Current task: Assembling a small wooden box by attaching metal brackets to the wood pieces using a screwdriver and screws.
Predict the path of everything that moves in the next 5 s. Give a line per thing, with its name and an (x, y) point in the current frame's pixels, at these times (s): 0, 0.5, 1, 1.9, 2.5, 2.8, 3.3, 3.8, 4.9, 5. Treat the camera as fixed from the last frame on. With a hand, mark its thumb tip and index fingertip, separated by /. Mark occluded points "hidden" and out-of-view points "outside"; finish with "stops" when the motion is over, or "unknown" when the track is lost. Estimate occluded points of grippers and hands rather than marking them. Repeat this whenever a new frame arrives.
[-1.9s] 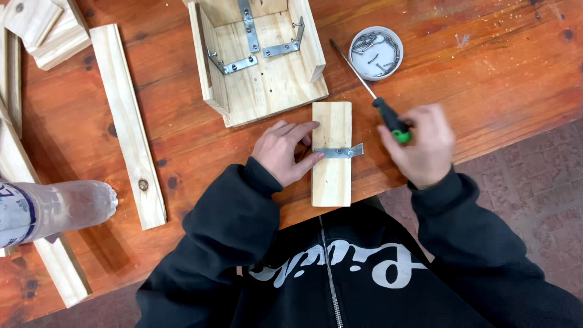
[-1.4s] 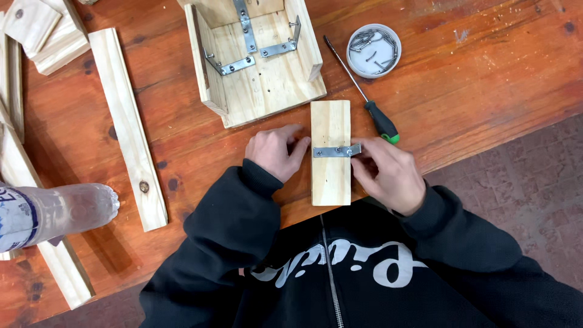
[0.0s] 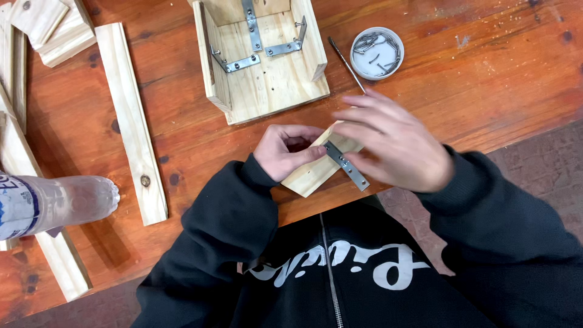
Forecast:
short wooden board with one metal bracket: (328, 151) (327, 136) (367, 98) (402, 105) (366, 136) (359, 136) (367, 131) (364, 125) (360, 131) (360, 131)
partly assembled wooden box with brackets: (262, 55) (262, 55) (260, 54) (284, 103) (289, 106) (292, 111) (302, 137) (301, 146) stops
left hand: (333, 152)/(333, 133) (286, 112)/(287, 105) (302, 126)/(276, 91) (374, 172)/(344, 117) (226, 42)/(232, 90) (227, 60)/(237, 92) (244, 113)/(250, 121) (247, 126)/(233, 97) (306, 172)/(304, 153) (306, 173)/(306, 152)
right hand: (343, 151)/(332, 129) (343, 139)/(347, 124) (368, 102)/(378, 86) (403, 101)/(407, 85) (362, 134)/(364, 115) (354, 134)/(362, 111) (352, 128)/(361, 111) (360, 124)/(368, 99) (352, 137)/(367, 102) (352, 135)/(367, 100)

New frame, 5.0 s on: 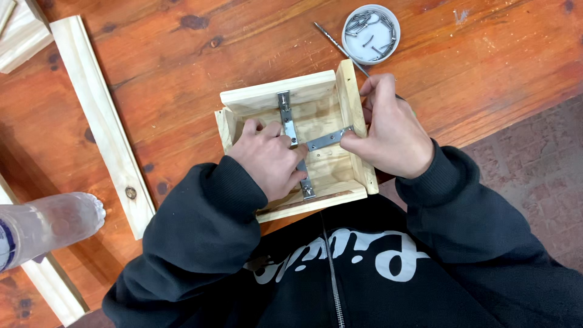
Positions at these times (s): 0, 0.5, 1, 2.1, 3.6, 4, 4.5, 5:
right hand: (349, 133)/(363, 94) (347, 137)/(362, 99) (347, 136)/(363, 96) (349, 134)/(363, 92) (370, 101)/(379, 92) (374, 66)/(378, 57) (382, 56)/(377, 54) (364, 93)/(366, 85)

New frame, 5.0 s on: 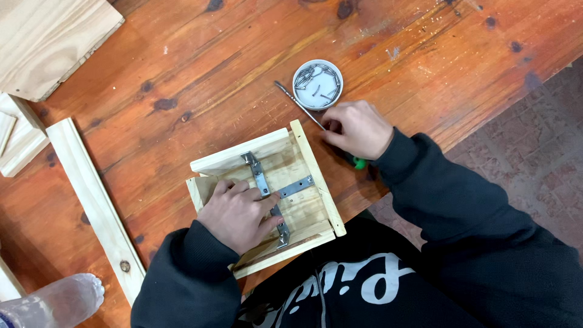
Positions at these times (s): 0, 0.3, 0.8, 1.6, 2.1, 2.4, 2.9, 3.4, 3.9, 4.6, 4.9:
screwdriver with black and green handle: (323, 128) (325, 137) (291, 108) stops
small metal screw: hidden hidden hidden hidden hidden (347, 100) (319, 129) hidden hidden hidden hidden
left hand: (277, 219)/(276, 198) (277, 220)/(275, 198) (278, 220)/(275, 199) (280, 220)/(276, 199) (278, 219)/(276, 198) (278, 218)/(275, 198) (279, 217)/(276, 198) (281, 218)/(275, 200) (278, 218)/(268, 208) stops
right hand: (323, 134)/(324, 127) (322, 140)/(325, 135) (340, 116)/(337, 109) (349, 105)/(349, 104) (356, 101)/(355, 99) (355, 101)/(351, 101) (325, 133)/(326, 134) (295, 176)/(297, 182) (301, 177)/(306, 182) (293, 176)/(295, 177) (299, 174)/(302, 179)

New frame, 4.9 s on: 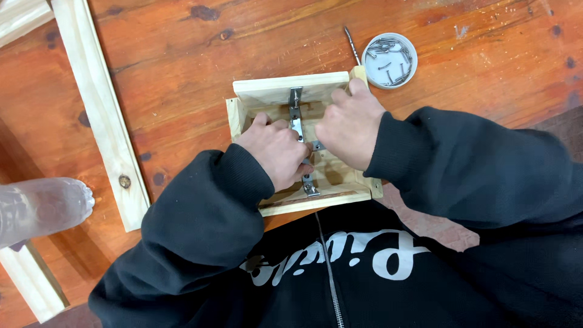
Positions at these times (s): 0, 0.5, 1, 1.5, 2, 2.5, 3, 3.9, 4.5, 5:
screwdriver with black and green handle: (354, 51) (354, 51) (354, 51) (354, 51) (370, 107) (498, 89) (389, 120) (384, 127) (381, 114) (378, 98)
left hand: (306, 168)/(294, 158) (305, 168)/(290, 160) (306, 168)/(292, 158) (309, 168)/(296, 155) (313, 163)/(310, 148) stops
right hand: (339, 128)/(341, 134) (344, 130)/(343, 136) (338, 134)/(341, 137) (333, 130)/(333, 127) (376, 141)/(386, 115) (572, 110)/outside (412, 111)/(460, 76) (388, 133)/(444, 98) (370, 125)/(439, 81) (369, 92)/(425, 69)

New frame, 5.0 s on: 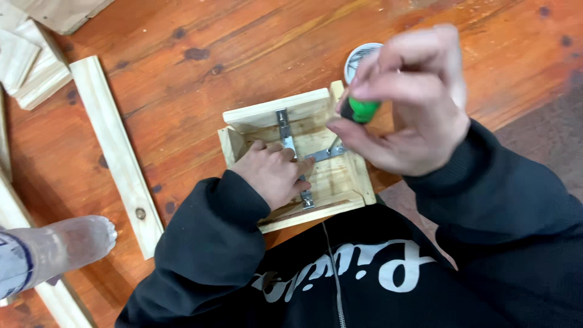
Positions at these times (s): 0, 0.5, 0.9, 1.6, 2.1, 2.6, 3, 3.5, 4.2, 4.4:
screwdriver with black and green handle: (348, 113) (342, 122) (354, 120) (345, 129) (340, 133) (345, 120) (342, 130) (334, 131) (350, 135) (371, 140)
right hand: (327, 112)/(362, 89) (322, 119)/(350, 95) (334, 123)/(360, 92) (348, 134)/(350, 90) (328, 134)/(344, 87) (345, 96)/(395, 62) (346, 127)/(383, 95) (348, 137)/(351, 89) (337, 126)/(360, 85) (354, 118)/(390, 76)

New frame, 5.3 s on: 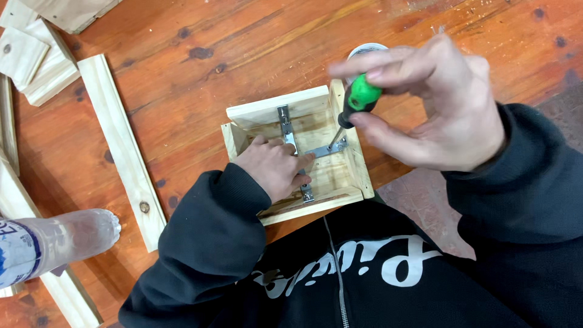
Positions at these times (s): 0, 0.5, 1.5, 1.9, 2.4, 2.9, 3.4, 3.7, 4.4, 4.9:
screwdriver with black and green handle: (347, 118) (354, 114) (372, 122) (324, 72) stops
small metal screw: hidden hidden hidden hidden hidden (344, 133) (310, 158) (306, 154) (300, 150) (307, 154)
left hand: (309, 178)/(306, 160) (308, 176)/(309, 156) (309, 178)/(309, 159) (306, 178)/(308, 159) (308, 177)/(306, 157) (306, 174)/(303, 154) (305, 175)/(293, 164) stops
right hand: (352, 121)/(378, 82) (361, 113)/(388, 73) (377, 143)/(394, 132) (370, 111)/(381, 104) (360, 68)/(358, 68) (345, 131)/(347, 122) (317, 150)/(329, 152) (311, 150)/(324, 153) (318, 155)/(323, 151) (319, 157)/(326, 151)

